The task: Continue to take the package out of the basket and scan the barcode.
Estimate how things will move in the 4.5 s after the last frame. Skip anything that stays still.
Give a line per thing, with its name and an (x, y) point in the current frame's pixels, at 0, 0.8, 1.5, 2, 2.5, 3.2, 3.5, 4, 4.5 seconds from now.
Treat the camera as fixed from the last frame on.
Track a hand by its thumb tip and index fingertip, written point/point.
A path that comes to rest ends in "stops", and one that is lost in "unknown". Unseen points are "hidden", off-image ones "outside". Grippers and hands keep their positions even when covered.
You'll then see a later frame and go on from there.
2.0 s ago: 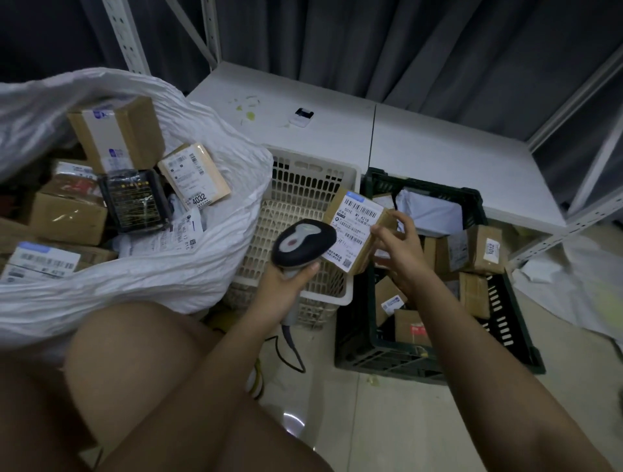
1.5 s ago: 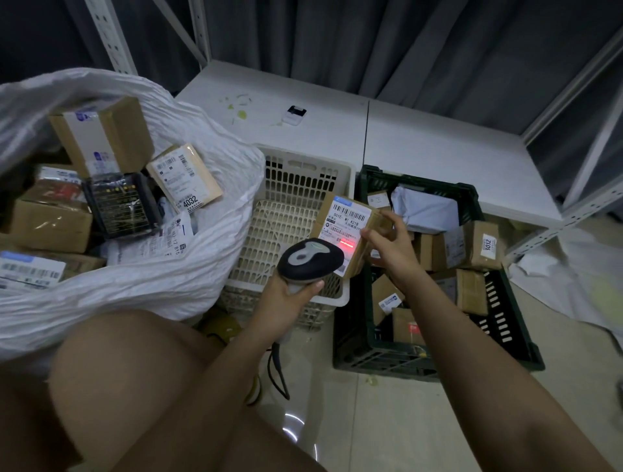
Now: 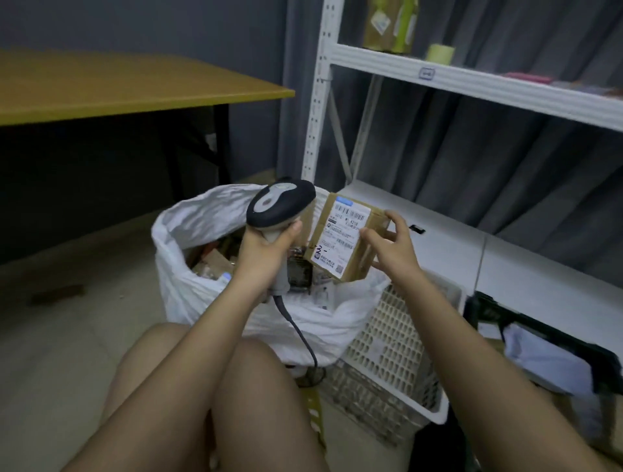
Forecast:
handheld barcode scanner: (277, 222) (300, 238) (311, 224) (296, 221) (323, 226) (440, 293) (476, 349) (487, 393) (483, 393)
small cardboard box with blue-striped label: (346, 237) (326, 261) stops
large white woven sack: (258, 277) (257, 290) (247, 263) (238, 258) (240, 259) (293, 262) stops
cardboard box marked 4-3: outside outside outside outside outside outside outside outside (556, 453)
left hand: (304, 221)/(288, 212) (318, 239)/(303, 228) (328, 228)/(314, 213) (316, 222)/(305, 207) (344, 228)/(333, 213) (464, 304)/(445, 283) (498, 362)/(485, 341) (503, 407)/(492, 382) (500, 407)/(487, 382)
right hand: (364, 228)/(382, 210) (363, 262)/(369, 240) (390, 216)/(388, 210) (381, 212)/(377, 223) (394, 260)/(385, 249) (490, 338)/(484, 334) (531, 433)/(527, 429) outside (552, 461)/(595, 465)

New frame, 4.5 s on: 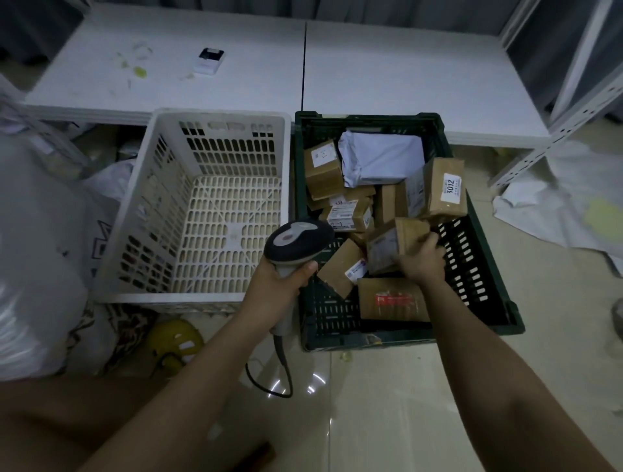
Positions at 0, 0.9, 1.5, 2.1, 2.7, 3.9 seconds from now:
handheld barcode scanner: (295, 255) (162, 254) (161, 266) (145, 270) (171, 272) (156, 271)
cardboard box marked 4-3: (397, 244) (256, 241) (235, 246) (242, 257) (268, 232) (270, 214)
left hand: (313, 262)/(299, 237) (187, 256)/(171, 232) (182, 270)/(172, 251) (169, 274)/(156, 243) (192, 287)/(178, 251) (182, 287)/(158, 247)
right hand: (392, 258)/(425, 238) (278, 278)/(312, 203) (241, 266)/(267, 228) (246, 255)/(261, 215) (263, 247)/(293, 199) (250, 235)/(291, 182)

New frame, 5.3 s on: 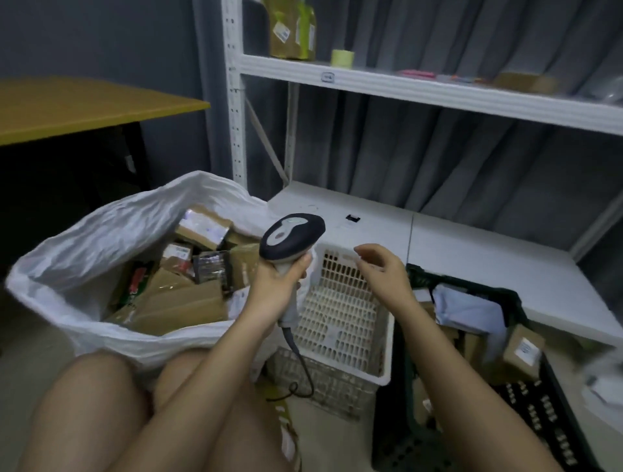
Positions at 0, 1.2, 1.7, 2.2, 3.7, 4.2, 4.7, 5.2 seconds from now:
handheld barcode scanner: (290, 252) (426, 323) (378, 310) (351, 338) (363, 343) (368, 346) (366, 344) (348, 285)
cardboard box with 3012 sticker: (514, 353) (499, 331) (434, 352) (394, 357) (412, 349) (412, 350) (411, 349) (401, 277)
left hand: (309, 256)/(306, 248) (439, 327)/(434, 318) (395, 315)/(379, 300) (367, 343)/(357, 330) (375, 355)/(368, 333) (381, 358)/(370, 335) (379, 357)/(371, 336) (368, 293)/(354, 277)
right hand: (358, 261)/(353, 251) (503, 334)/(532, 333) (450, 318)/(447, 305) (407, 325)/(410, 329) (433, 345)/(434, 330) (433, 345)/(436, 331) (432, 345)/(435, 331) (429, 280)/(436, 266)

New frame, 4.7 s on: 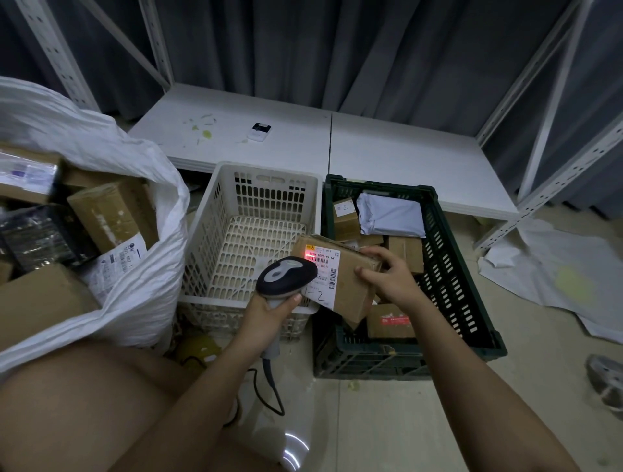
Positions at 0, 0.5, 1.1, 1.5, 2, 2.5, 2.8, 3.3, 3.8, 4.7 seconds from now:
handheld barcode scanner: (284, 285) (236, 227) outside outside outside (152, 170) (279, 211) (326, 264) (312, 280) (290, 257)
large white woven sack: (86, 224) (86, 224) (86, 224) (86, 224) outside (63, 236) stops
cardboard box with 3012 sticker: (335, 276) (309, 202) (4, 175) (64, 256) stops
printed cardboard box with green edge and red tape: (392, 321) (392, 321) (392, 321) (392, 321) (392, 321) (392, 321) (392, 321) (392, 321) (397, 317) (342, 278)
left hand: (299, 296)/(289, 274) (265, 235)/(246, 213) outside outside (14, 146)/(9, 133) (178, 166)/(175, 162) (297, 218)/(285, 207) (339, 269)/(329, 256) (325, 284)/(318, 274) (312, 257)/(300, 242)
right hand: (356, 268)/(359, 252) (344, 200)/(352, 180) (24, 175)/(51, 148) (155, 193)/(180, 152) (175, 145)/(187, 169) (254, 176)/(248, 185) (350, 246)/(346, 250) (378, 290)/(384, 300) (383, 334)/(374, 296) (361, 257)/(373, 250)

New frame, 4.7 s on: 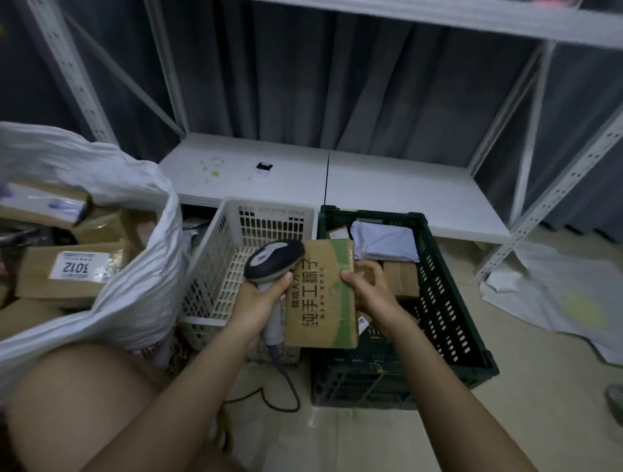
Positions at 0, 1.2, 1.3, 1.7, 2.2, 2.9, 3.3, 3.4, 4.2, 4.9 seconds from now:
handheld barcode scanner: (273, 272) (262, 310) (262, 309) (277, 315) (265, 314) (252, 303) (260, 287) (265, 286) (270, 292) (26, 170)
printed cardboard box with green edge and red tape: (321, 293) (324, 314) (325, 316) (326, 319) (338, 307) (307, 301) (326, 283) (326, 283) (328, 283) (214, 156)
left hand: (291, 272)/(283, 260) (278, 310)/(273, 299) (277, 310)/(272, 299) (292, 321)/(290, 307) (281, 320)/(279, 310) (268, 307)/(261, 292) (277, 296)/(266, 275) (282, 295)/(271, 275) (287, 303)/(274, 279) (64, 166)/(62, 158)
right hand: (337, 272)/(351, 267) (325, 309)/(335, 287) (331, 306)/(332, 296) (334, 311)/(329, 300) (338, 307)/(352, 281) (320, 282)/(331, 265) (326, 276)/(354, 246) (325, 277)/(353, 248) (330, 277)/(358, 249) (208, 151)/(262, 99)

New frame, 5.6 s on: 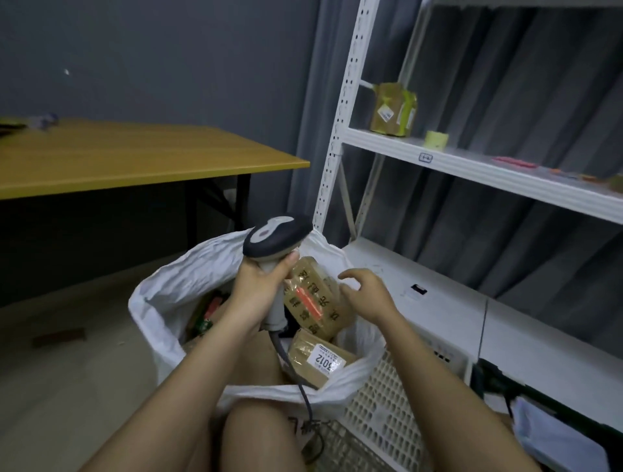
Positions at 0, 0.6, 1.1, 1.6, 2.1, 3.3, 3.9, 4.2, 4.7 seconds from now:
handheld barcode scanner: (275, 253) (411, 306) (496, 408) (460, 429) (459, 402) (445, 413) (448, 417) (450, 417) (455, 418)
small cardboard box marked 3-3: (496, 407) (496, 407) (496, 407) (496, 407) (497, 404) (496, 428) (498, 425) (500, 419) (522, 425)
left hand: (304, 246)/(290, 244) (432, 311)/(429, 312) (514, 419)/(515, 416) (478, 436)/(470, 426) (472, 410)/(472, 407) (459, 418)/(455, 411) (462, 421)/(457, 415) (464, 423)/(459, 416) (468, 423)/(464, 417)
right hand: (342, 283)/(338, 275) (457, 349)/(455, 341) outside (503, 469)/(511, 460) (475, 417)/(496, 407) (480, 438)/(508, 434) (488, 437)/(502, 441) (488, 437)/(505, 447) (510, 451)/(540, 453)

